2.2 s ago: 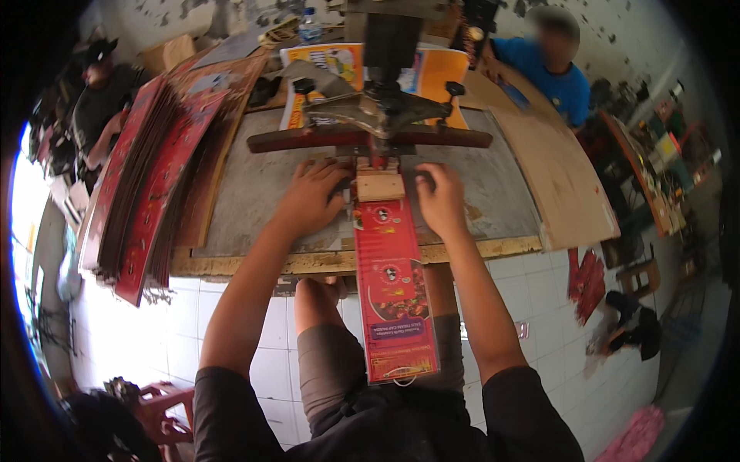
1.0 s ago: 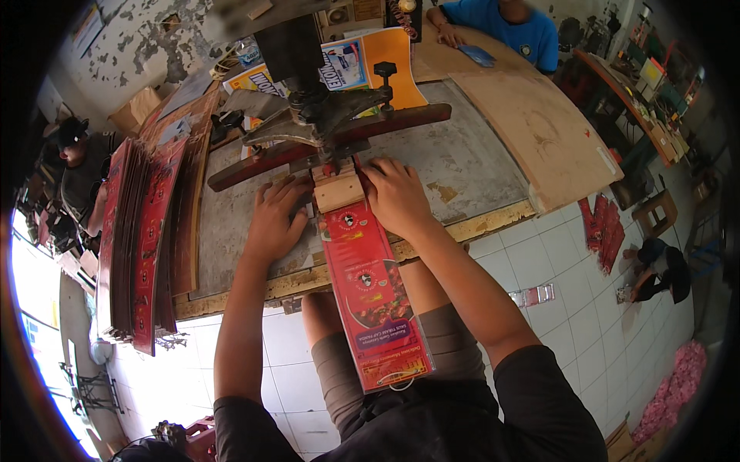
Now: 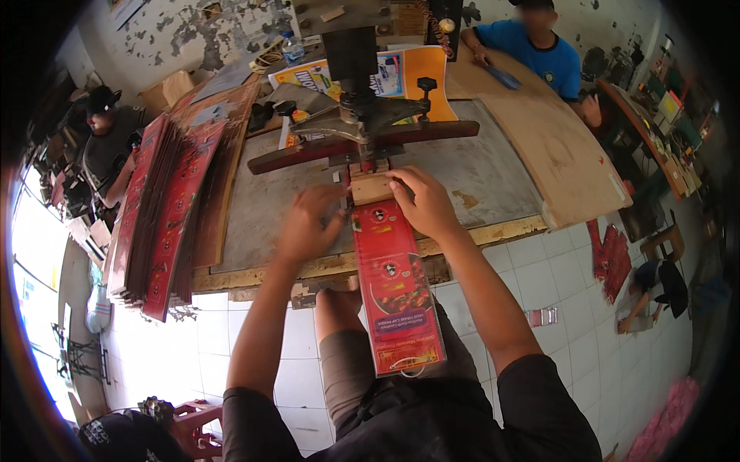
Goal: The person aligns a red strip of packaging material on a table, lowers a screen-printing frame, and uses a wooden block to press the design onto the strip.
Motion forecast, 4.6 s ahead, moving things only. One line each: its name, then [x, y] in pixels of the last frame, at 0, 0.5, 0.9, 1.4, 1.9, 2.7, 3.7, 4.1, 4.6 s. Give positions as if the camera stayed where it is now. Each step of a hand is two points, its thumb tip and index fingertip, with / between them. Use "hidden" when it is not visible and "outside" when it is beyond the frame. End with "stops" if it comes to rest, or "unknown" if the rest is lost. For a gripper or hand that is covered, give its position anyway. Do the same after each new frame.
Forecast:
small wooden block: [371, 187] [429, 221] [545, 141] [548, 128] [546, 128] [546, 128] [537, 117] stops
left hand: [338, 215]/[342, 192] [329, 290]/[326, 264] [288, 287]/[257, 273] [287, 278]/[252, 277] [289, 278]/[254, 278] [290, 279]/[258, 278] stops
right hand: [393, 184]/[391, 174] [446, 252]/[450, 219] [551, 150]/[557, 139] [556, 146]/[563, 133] [555, 148]/[562, 135] [557, 147]/[564, 134] [546, 145]/[551, 133] stops

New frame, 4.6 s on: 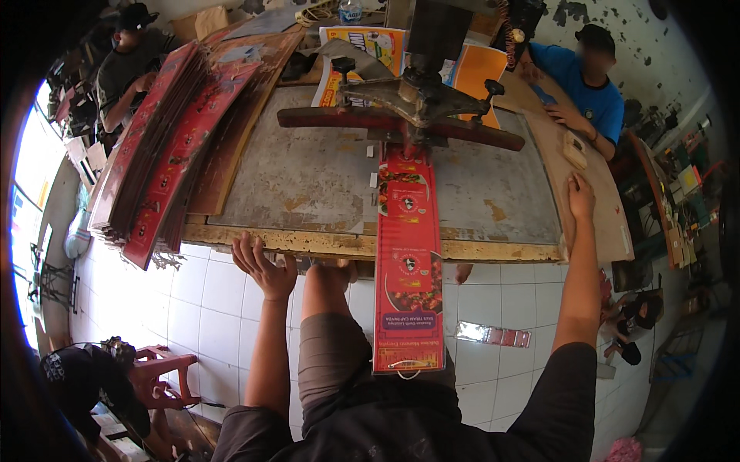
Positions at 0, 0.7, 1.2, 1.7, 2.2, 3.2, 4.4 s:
red printed packaging strip: [409, 256] [409, 256] [407, 245] [407, 219] [407, 211] [405, 213] [411, 221]
left hand: [284, 249]/[257, 236] [304, 283]/[270, 253] [394, 376]/[381, 310] [396, 336]/[384, 270] [396, 312]/[378, 245] [395, 312]/[375, 241] [382, 306]/[365, 238]
right hand: [570, 179]/[574, 172] [509, 282]/[519, 257] [429, 382]/[440, 308] [421, 336]/[443, 267] [413, 316]/[435, 249] [416, 313]/[438, 247] [405, 315]/[428, 248]

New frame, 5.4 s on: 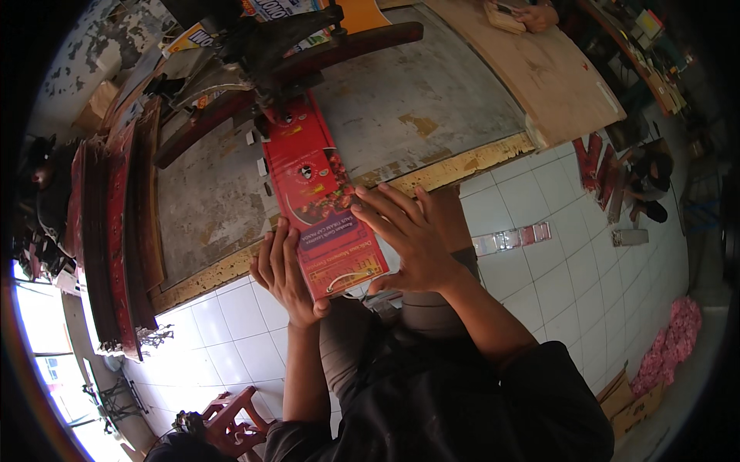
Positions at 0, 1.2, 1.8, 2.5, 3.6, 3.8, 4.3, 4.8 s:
left hand: [326, 299]/[289, 228] [329, 298]/[292, 227] [330, 298]/[293, 226] [342, 289]/[299, 224] [345, 287]/[304, 223] [345, 285]/[304, 221] [364, 285]/[302, 226] [349, 262]/[299, 225]

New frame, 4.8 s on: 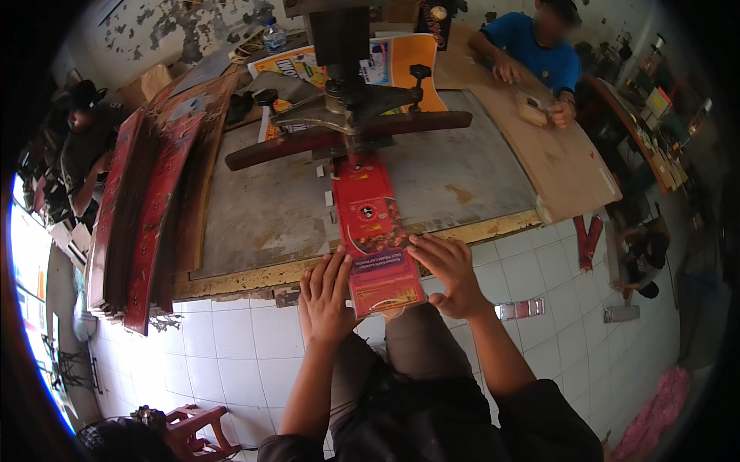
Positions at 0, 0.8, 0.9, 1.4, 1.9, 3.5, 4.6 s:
small wooden block: [532, 111] [530, 110] [528, 109] [529, 131] [421, 245] [357, 182] [357, 182]
left hand: [377, 298]/[346, 256] [347, 289]/[343, 267] [346, 286]/[341, 263] [351, 265]/[351, 241] [354, 265]/[351, 243] [356, 266]/[357, 243] [350, 265]/[347, 245]
right hand: [428, 302]/[412, 248] [528, 123]/[536, 107] [527, 124]/[533, 108] [530, 145]/[531, 129] [447, 285]/[440, 253] [370, 203]/[367, 179] [387, 187]/[386, 165]

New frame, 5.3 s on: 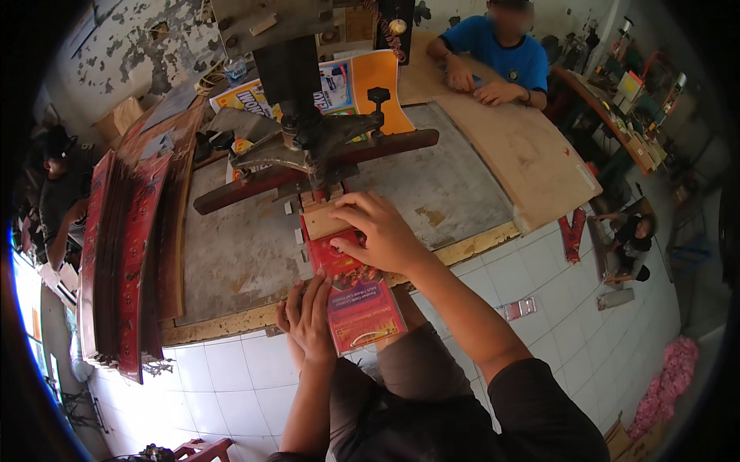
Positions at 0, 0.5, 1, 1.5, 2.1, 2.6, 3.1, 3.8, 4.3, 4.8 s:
small wooden block: [326, 217] [320, 219] [337, 256] [513, 137] [506, 118] stops
left hand: [329, 297]/[324, 280] [330, 300]/[326, 281] [330, 313]/[316, 289] [308, 315]/[282, 310] stops
right hand: [338, 240]/[337, 216] [340, 232]/[338, 213] [381, 275]/[376, 251] [518, 147]/[522, 135] [518, 144]/[518, 124] [520, 141]/[520, 139] stops

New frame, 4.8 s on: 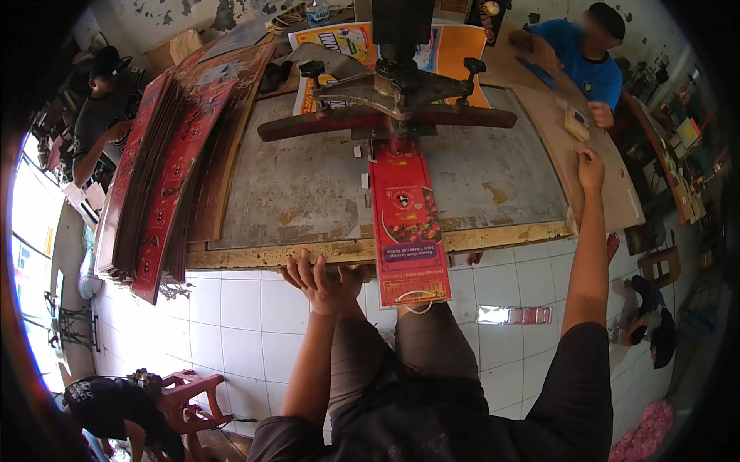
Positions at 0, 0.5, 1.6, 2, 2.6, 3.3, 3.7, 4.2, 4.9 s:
red printed packaging strip: [405, 214] [405, 214] [406, 203] [393, 193] [415, 193] [413, 172] [408, 162] [388, 155] [400, 170]
left hand: [342, 263]/[319, 256] [342, 263]/[321, 254] [329, 172]/[327, 158] [342, 105]/[341, 93] [364, 84]/[367, 75] [362, 75]/[370, 70] [361, 79]/[364, 72] [346, 109]/[343, 96] [385, 237]/[374, 199]
right hand: [582, 151]/[581, 151] [578, 155]/[580, 152] [419, 304]/[428, 257] [413, 310]/[416, 263] [427, 307]/[430, 259] [428, 263]/[428, 224] [424, 251]/[423, 208] [412, 237]/[417, 194] [415, 234]/[426, 185]

